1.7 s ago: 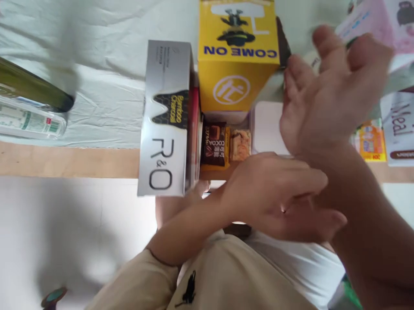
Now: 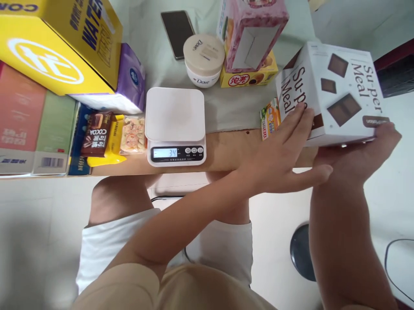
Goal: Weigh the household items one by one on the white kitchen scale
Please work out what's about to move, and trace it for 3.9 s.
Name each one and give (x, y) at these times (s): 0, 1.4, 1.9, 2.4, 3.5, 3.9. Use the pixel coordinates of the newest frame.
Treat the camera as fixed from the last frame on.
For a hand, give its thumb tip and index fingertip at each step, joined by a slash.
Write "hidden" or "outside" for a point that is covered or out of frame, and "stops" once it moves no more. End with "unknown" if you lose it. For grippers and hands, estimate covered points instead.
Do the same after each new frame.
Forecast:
white Super Meal box: (333, 95) (163, 119) (182, 103) (175, 96) (179, 101) (179, 101)
left hand: (333, 171)/(318, 114) (134, 207)/(111, 139) unknown
right hand: (391, 127)/(363, 112) (206, 167)/(215, 144) (201, 141)/(220, 131) (187, 142)/(208, 132) (210, 162)/(217, 143) (212, 160)/(216, 147)

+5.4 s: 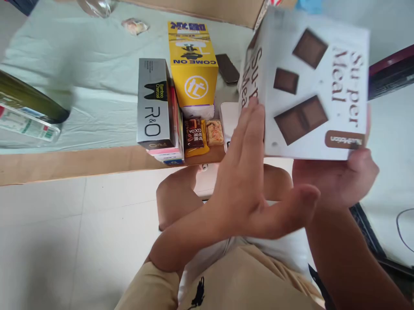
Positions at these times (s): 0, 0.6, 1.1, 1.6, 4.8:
white Super Meal box: (307, 86) (36, 185) (111, 157) (116, 140) hidden
left hand: (318, 187)/(265, 101) outside (85, 196)/(72, 172) (124, 181)/(70, 155) unknown

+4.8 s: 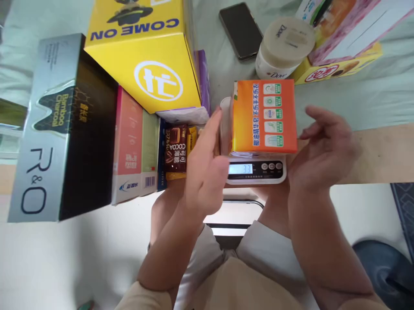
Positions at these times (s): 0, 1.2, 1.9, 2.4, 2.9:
right hand: (336, 130)/(302, 112) (347, 121)/(308, 125) (349, 122)/(308, 126) unknown

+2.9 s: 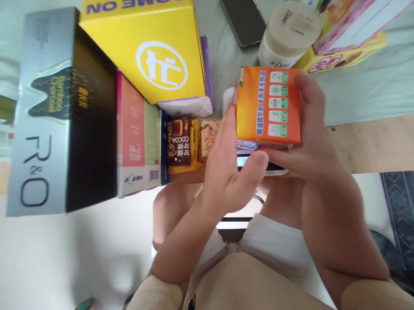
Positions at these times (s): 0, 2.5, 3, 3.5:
orange soap pack: (268, 106) (92, 124) (20, 148) outside
right hand: (252, 160)/(293, 71) (76, 170)/(30, 95) unknown

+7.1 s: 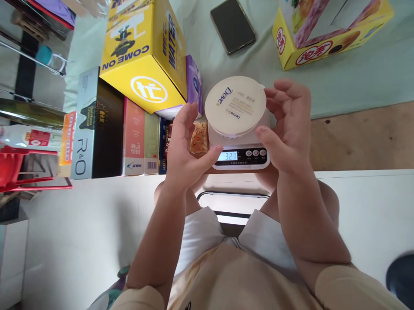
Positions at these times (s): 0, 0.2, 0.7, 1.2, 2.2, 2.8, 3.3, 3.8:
round Dove jar: (235, 108) (235, 108) (235, 107) (238, 109) outside (37, 126) (46, 131) (46, 131)
left hand: (219, 153)/(193, 106) (221, 150)/(194, 104) (233, 147)/(210, 98) (245, 156)/(218, 101) unknown
right hand: (256, 130)/(270, 87) (256, 130)/(269, 87) (251, 132)/(267, 88) (229, 150)/(262, 83) unknown

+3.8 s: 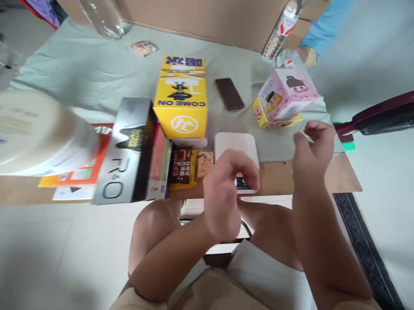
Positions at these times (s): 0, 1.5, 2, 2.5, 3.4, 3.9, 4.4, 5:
pink cartoon girl box: (287, 93) (274, 115) (256, 133) (256, 134) (255, 135) stops
left hand: (239, 172)/(255, 187) (252, 125)/(263, 117) (251, 137)/(258, 128) unknown
right hand: (296, 134)/(306, 125) (256, 157)/(289, 135) (255, 168)/(266, 145) (290, 153)/(279, 135) (293, 137)/(287, 134) (274, 156)/(278, 127) (252, 177)/(278, 118) (249, 172)/(261, 130)

